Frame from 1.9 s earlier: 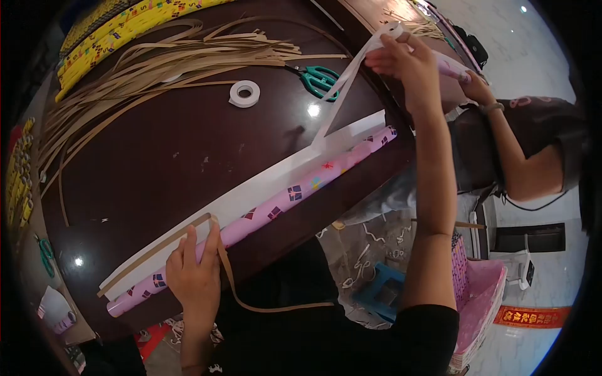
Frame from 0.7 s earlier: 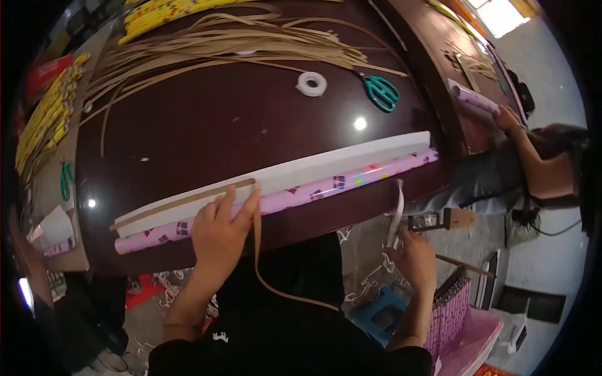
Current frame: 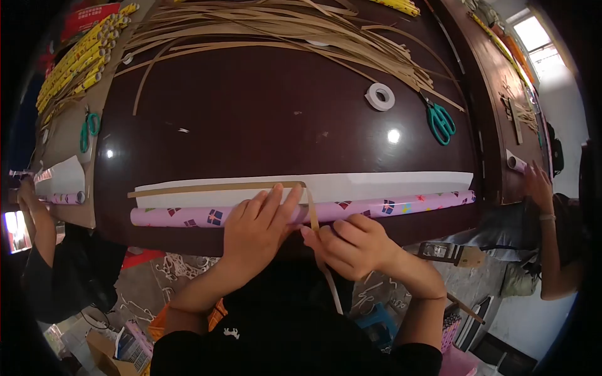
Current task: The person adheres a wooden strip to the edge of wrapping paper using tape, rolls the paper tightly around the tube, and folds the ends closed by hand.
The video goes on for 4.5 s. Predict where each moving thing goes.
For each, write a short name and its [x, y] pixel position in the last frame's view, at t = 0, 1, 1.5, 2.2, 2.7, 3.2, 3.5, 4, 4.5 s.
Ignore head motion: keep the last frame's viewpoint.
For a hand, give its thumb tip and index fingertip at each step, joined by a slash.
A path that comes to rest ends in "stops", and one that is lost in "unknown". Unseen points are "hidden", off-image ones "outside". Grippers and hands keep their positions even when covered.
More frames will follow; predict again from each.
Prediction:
pink patterned wrapping paper roll: [309, 211] [357, 210] [357, 210] [356, 212] [356, 211] [355, 210] [356, 211] [358, 210] [368, 209]
long tan wooden strip: [305, 186] [344, 185] [344, 185] [340, 186] [344, 184] [345, 184] [344, 183] [342, 184] [371, 182]
left hand: [288, 223]/[302, 193] [289, 225]/[285, 195] stops
right hand: [321, 242]/[313, 227] [465, 180]/[466, 180] [458, 177]/[459, 179] [457, 178]/[459, 178] [458, 178]/[460, 178] [458, 178]/[461, 178] [460, 178]/[465, 180] [471, 180]/[473, 182] [391, 208]/[405, 190]

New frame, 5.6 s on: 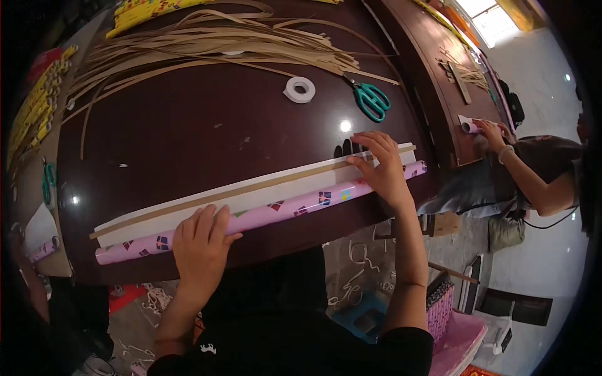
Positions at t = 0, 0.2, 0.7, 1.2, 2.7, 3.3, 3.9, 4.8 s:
pink patterned wrapping paper roll: [263, 214] [263, 214] [265, 214] [241, 223] [243, 215] [250, 187] [239, 188] [234, 190]
long tan wooden strip: [256, 187] [256, 186] [258, 186] [231, 192] [235, 194] [246, 173] [234, 176] [226, 174]
left hand: [236, 235]/[224, 209] [236, 236]/[224, 210] [236, 237]/[224, 209] [230, 238]/[224, 217] [231, 234]/[219, 216] [227, 210]/[221, 186] stops
right hand: [350, 160]/[356, 138] [313, 170]/[319, 142] [327, 168]/[330, 133] [288, 188]/[276, 157] [266, 188]/[271, 178] [273, 168]/[278, 164] [270, 169]/[269, 163] [268, 165]/[274, 158]

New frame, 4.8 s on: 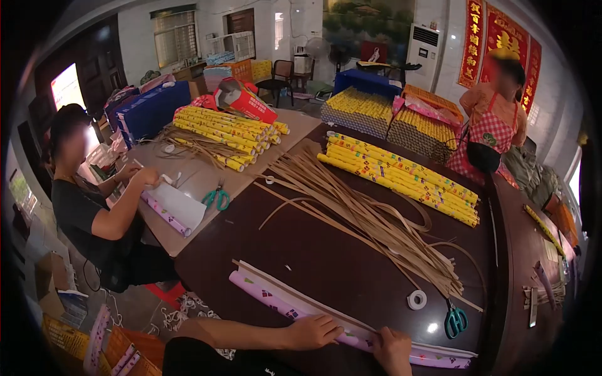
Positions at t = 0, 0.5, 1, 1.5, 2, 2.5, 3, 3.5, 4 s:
pink patterned wrapping paper roll: [347, 336] [339, 332] [324, 319] [314, 313] [312, 314] [347, 330] stops
long tan wooden strip: [350, 325] [337, 317] [326, 307] [319, 304] [316, 304] [350, 318] stops
left hand: [334, 342]/[342, 328] [336, 344]/[343, 328] [338, 343]/[345, 327] [344, 342]/[347, 327] [346, 340]/[344, 329] [340, 342]/[342, 328] [336, 341]/[344, 326] [338, 332]/[345, 321] [337, 330]/[345, 321]
right hand: [374, 335]/[381, 334] [361, 331]/[368, 328] [338, 340]/[346, 336] [326, 338]/[334, 333] [340, 334]/[349, 328] [375, 334]/[386, 331] [373, 333]/[380, 332] [376, 332]/[381, 332] [383, 335]/[388, 331]

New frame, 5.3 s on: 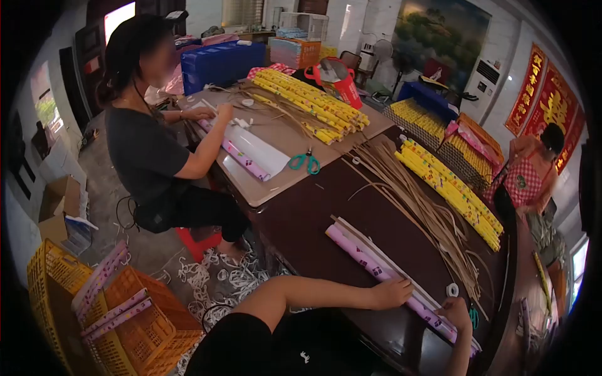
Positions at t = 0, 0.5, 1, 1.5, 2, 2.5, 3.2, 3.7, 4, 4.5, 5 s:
right hand: [435, 315]/[443, 313] [437, 313]/[441, 311] [435, 312]/[440, 310] [435, 311]/[442, 311] [435, 313]/[443, 310] [436, 313]/[436, 307] [435, 312]/[434, 305] [427, 304]/[431, 301] [427, 306]/[432, 304] [427, 303]/[432, 303] [432, 303]/[431, 302]

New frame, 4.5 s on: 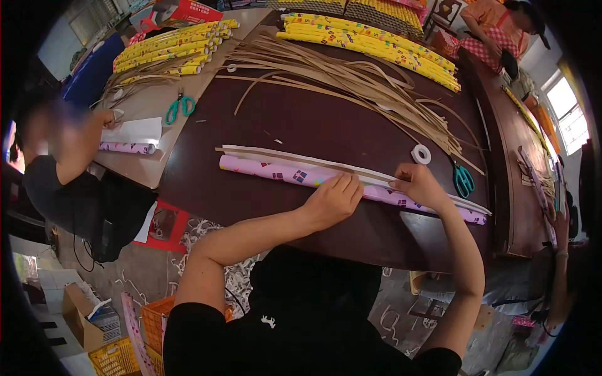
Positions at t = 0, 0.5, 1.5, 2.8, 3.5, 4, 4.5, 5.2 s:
pink patterned wrapping paper roll: [367, 191] [368, 192] [380, 197] [394, 199] [393, 202] [395, 203] stops
left hand: [353, 195]/[356, 182] [353, 197]/[358, 183] [358, 197]/[383, 172] [355, 198]/[372, 184] [356, 199]/[375, 188] [356, 201]/[373, 189] [355, 200]/[373, 189] [351, 199]/[368, 187]
right hand: [392, 187]/[399, 183] [397, 186]/[396, 183] [393, 208]/[394, 197] [390, 223]/[397, 214] [407, 209]/[395, 208] [407, 210]/[397, 210] [406, 209]/[397, 209] [550, 224]/[553, 223]

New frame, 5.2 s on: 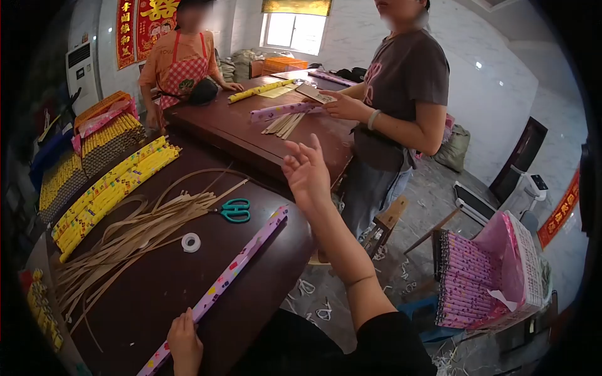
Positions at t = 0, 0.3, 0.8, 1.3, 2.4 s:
pink patterned wrapping paper roll: [214, 291] [206, 302] [206, 299] [209, 296] [211, 294]
right hand: [299, 148]/[310, 134] [220, 157]/[227, 143] [183, 206]/[173, 199] outside outside/[233, 374]

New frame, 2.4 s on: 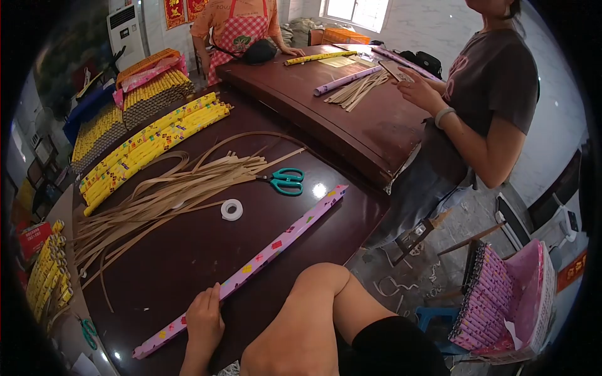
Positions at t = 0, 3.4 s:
right hand: outside [268, 116]/[267, 90]

